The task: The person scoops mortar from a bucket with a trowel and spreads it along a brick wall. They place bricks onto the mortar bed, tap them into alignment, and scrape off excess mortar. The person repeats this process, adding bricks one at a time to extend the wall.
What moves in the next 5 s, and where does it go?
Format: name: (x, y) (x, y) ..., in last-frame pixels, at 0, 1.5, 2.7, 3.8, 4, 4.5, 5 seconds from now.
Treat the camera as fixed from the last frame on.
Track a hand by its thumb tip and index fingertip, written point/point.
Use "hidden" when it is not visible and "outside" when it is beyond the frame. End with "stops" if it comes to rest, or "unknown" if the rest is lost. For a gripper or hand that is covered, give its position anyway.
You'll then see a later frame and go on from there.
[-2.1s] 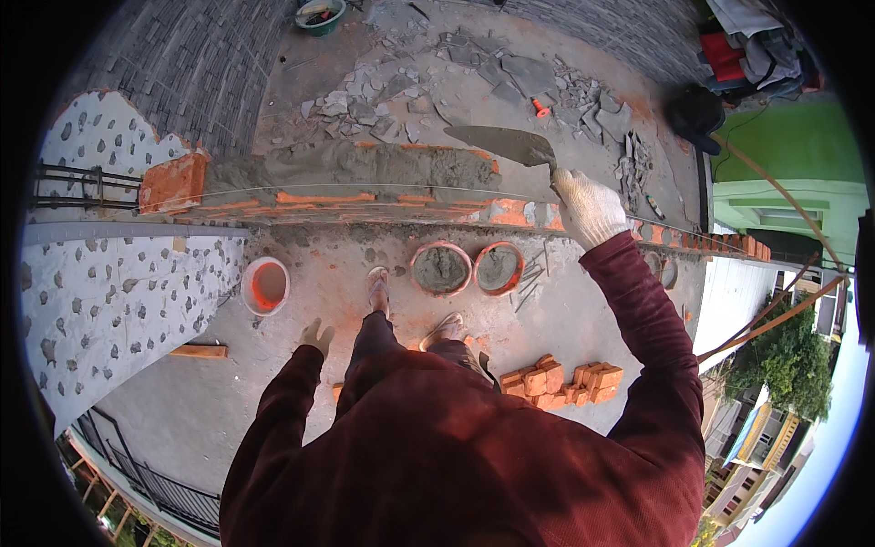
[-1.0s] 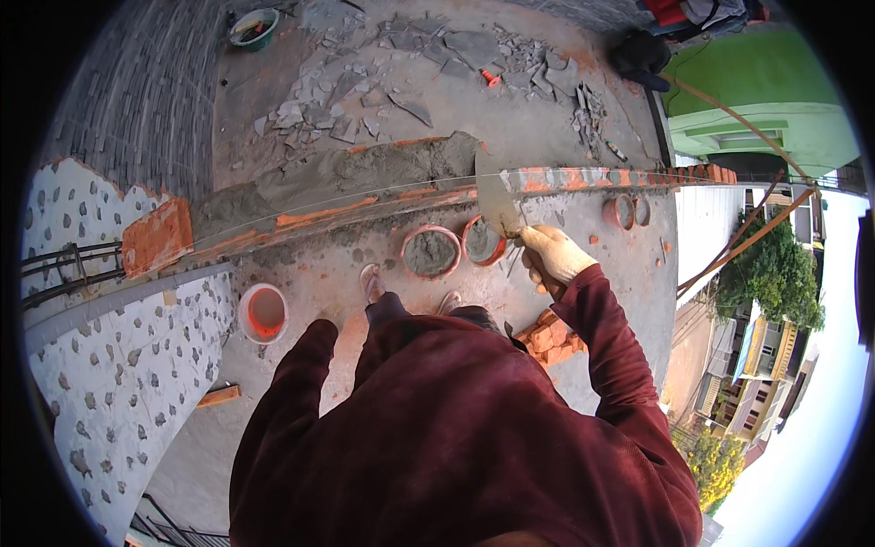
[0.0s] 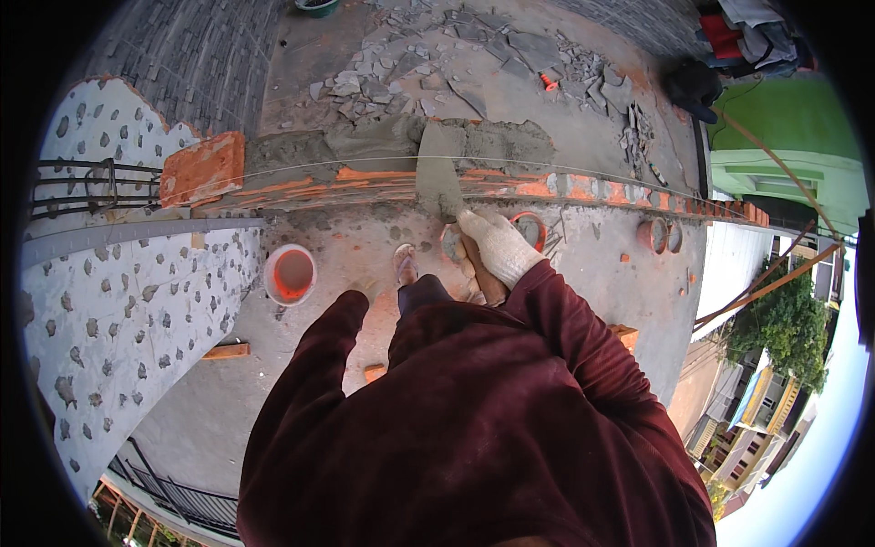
steel trowel with wooden handle: (439, 178) (532, 131) (548, 171) (543, 488) (464, 502) (517, 468) (469, 422)
left hand: (383, 286)/(380, 281) (388, 294)/(383, 293) (402, 337)/(389, 332) (320, 305)/(318, 292) (349, 280)/(355, 261) (432, 356)/(427, 344) (397, 391)/(396, 404)
right hand: (465, 216)/(459, 238) (577, 171)/(575, 154) (558, 208)/(561, 197) (517, 471)/(514, 475) (447, 479)/(443, 481) (492, 466)/(490, 466) (450, 441)/(450, 442)

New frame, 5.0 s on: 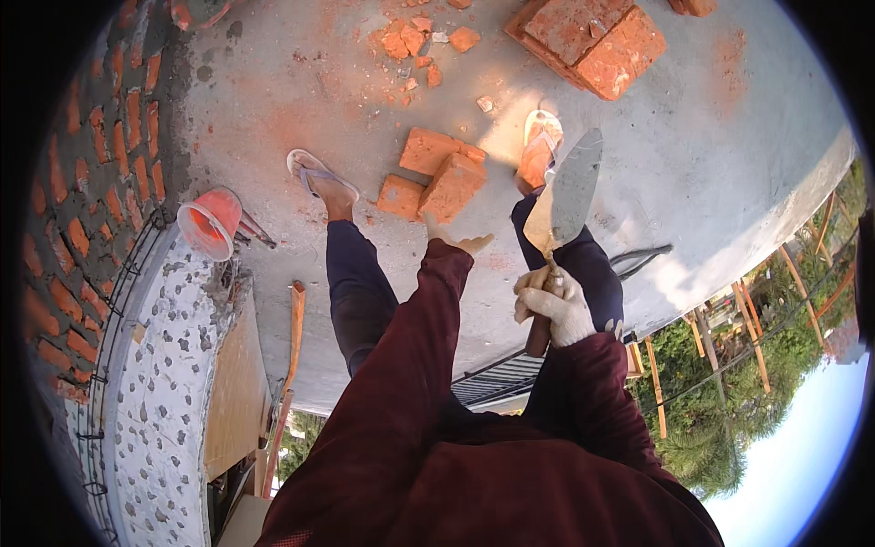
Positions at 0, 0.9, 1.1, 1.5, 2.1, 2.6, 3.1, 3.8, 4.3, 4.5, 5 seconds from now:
light orange clay brick: (451, 189) (270, 345) (137, 442) hidden hidden hidden hidden hidden hidden hidden hidden
left hand: (424, 204)/(462, 214) (175, 403)/(223, 338) (111, 490)/(91, 441) unknown
right hand: (527, 292)/(533, 290) (240, 429)/(256, 340) unknown

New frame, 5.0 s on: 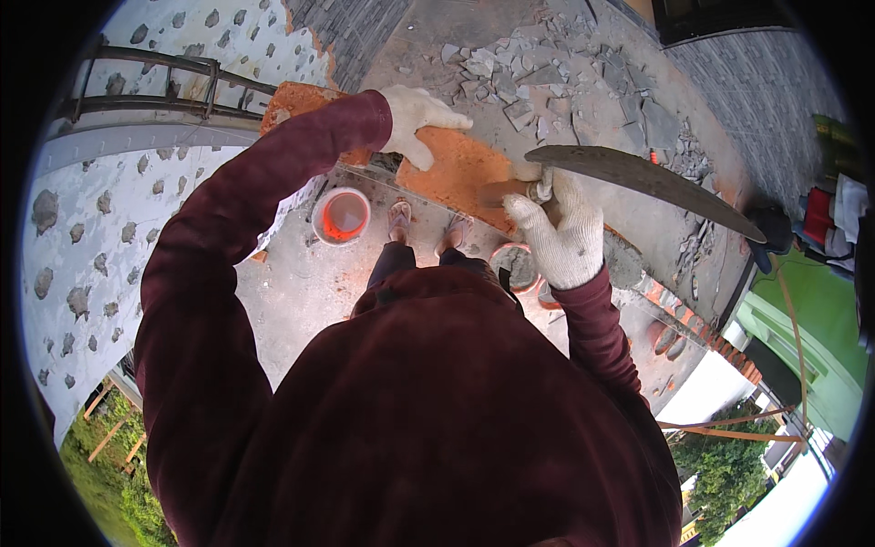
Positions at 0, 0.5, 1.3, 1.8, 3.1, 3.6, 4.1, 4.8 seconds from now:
steel trowel with wooden handle: (629, 175) (600, 137) (609, 189) (622, 186) (653, 232) (678, 275) (572, 229) (511, 361)
light orange clay brick: (462, 174) (467, 172) (473, 176) (480, 173) (478, 177) (470, 183) stops
left hand: (414, 154)/(461, 125) (423, 155)/(459, 126) (429, 154)/(459, 125) (426, 158)/(440, 107) (421, 156)/(441, 123) (413, 157)/(438, 126) (416, 156)/(440, 124) (428, 133)/(454, 110)
right hand: (508, 203)/(527, 171) (477, 174)/(489, 147) (473, 181)/(485, 151) (501, 177)/(508, 146) (513, 193)/(543, 168) (548, 225)/(573, 191) (459, 214)/(477, 183) (491, 370)/(492, 366)

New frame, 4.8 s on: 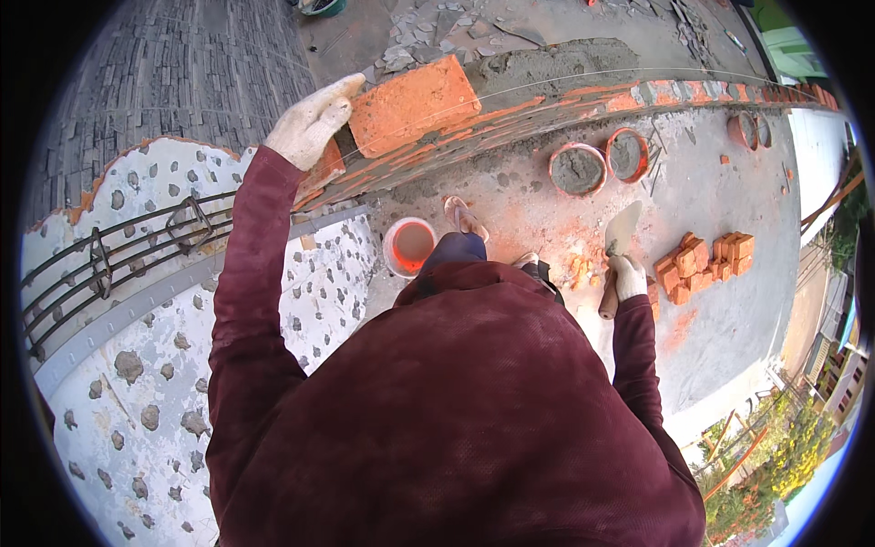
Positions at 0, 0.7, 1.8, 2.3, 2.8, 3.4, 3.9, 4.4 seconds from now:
steel trowel with wooden handle: (621, 232) (479, 130) (574, 332) (563, 320) (608, 348) (736, 329) (776, 268) (703, 298)
dark red clay brick: hidden (639, 296) (639, 296) (639, 296) (634, 305) (684, 314) (618, 19) (553, 64)
left hand: (342, 104)/(353, 81) (377, 121)/(379, 103) (606, 292)/(607, 290) (628, 293)/(622, 276) (628, 299)/(616, 287) (668, 338)/(665, 263) (584, 64)/outside (536, 95)/(546, 24)
right hand: (611, 255)/(611, 252) (519, 158)/(516, 146) (563, 321)/(559, 321) (557, 323)/(552, 319) (596, 339)/(591, 336) (689, 323)/(692, 323) (715, 265)/(711, 245) (655, 290)/(651, 290)

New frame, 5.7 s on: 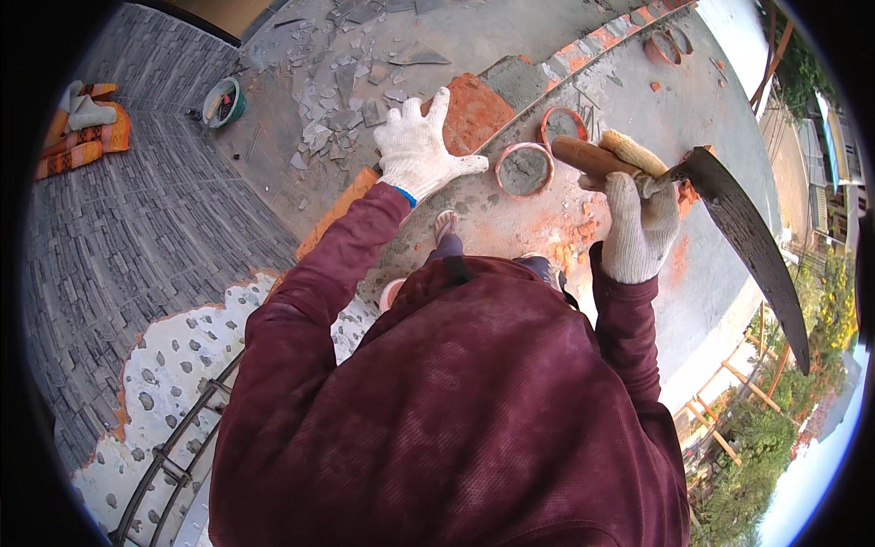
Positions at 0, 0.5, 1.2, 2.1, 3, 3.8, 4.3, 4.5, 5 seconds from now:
steel trowel with wooden handle: (731, 219) (594, 103) (605, 109) (701, 248) (600, 137) (612, 102) (666, 66) (556, 117) (575, 73)
dark red clay brick: (462, 120) (446, 131) (442, 136) (461, 131) stops
left hand: (474, 162)/(439, 88) (429, 183)/(414, 114) (413, 178)/(397, 126) (457, 164)/(453, 93) (417, 155)/(409, 118) (420, 158)/(410, 123) stops
right hand: (612, 170)/(624, 142) (498, 114)/(498, 86) (484, 136)/(485, 103) (642, 221)/(638, 205) (461, 159)/(462, 122) (469, 133)/(457, 94) (514, 102)/(521, 61) (469, 140)/(475, 105) (458, 137)/(465, 112)

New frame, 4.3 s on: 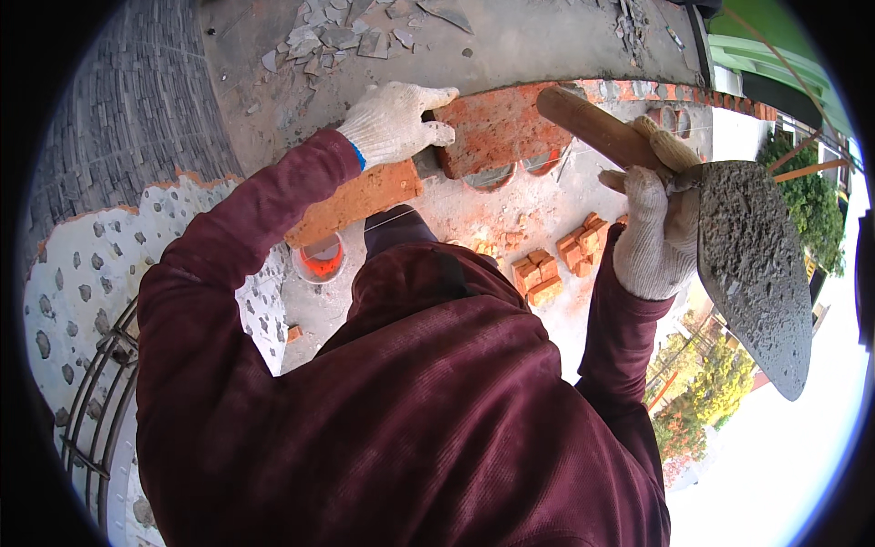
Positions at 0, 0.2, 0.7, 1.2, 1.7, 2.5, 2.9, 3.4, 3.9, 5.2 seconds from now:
steel trowel with wooden handle: (745, 253) (615, 188) (663, 176) (721, 250) (589, 261) (705, 100) (596, 91) (528, 61) (416, 105) (539, 296)
left hand: (449, 131)/(449, 92) (441, 135)/(442, 95) (442, 132)/(442, 91) (428, 87)/(427, 52) (459, 250)/(455, 195) (452, 174)/(445, 125) (465, 189)/(454, 137) (510, 201)/(512, 156) (510, 184)/(519, 148) (411, 277)/(400, 273)
right hand: (621, 178)/(639, 140) (521, 153)/(546, 125) (523, 152)/(539, 129) (681, 246)/(671, 229) (559, 278)/(570, 271) (553, 98)/(553, 71) (518, 108)/(512, 92) (573, 51)/(587, 58) (426, 94)/(448, 89) (537, 306)/(534, 304)

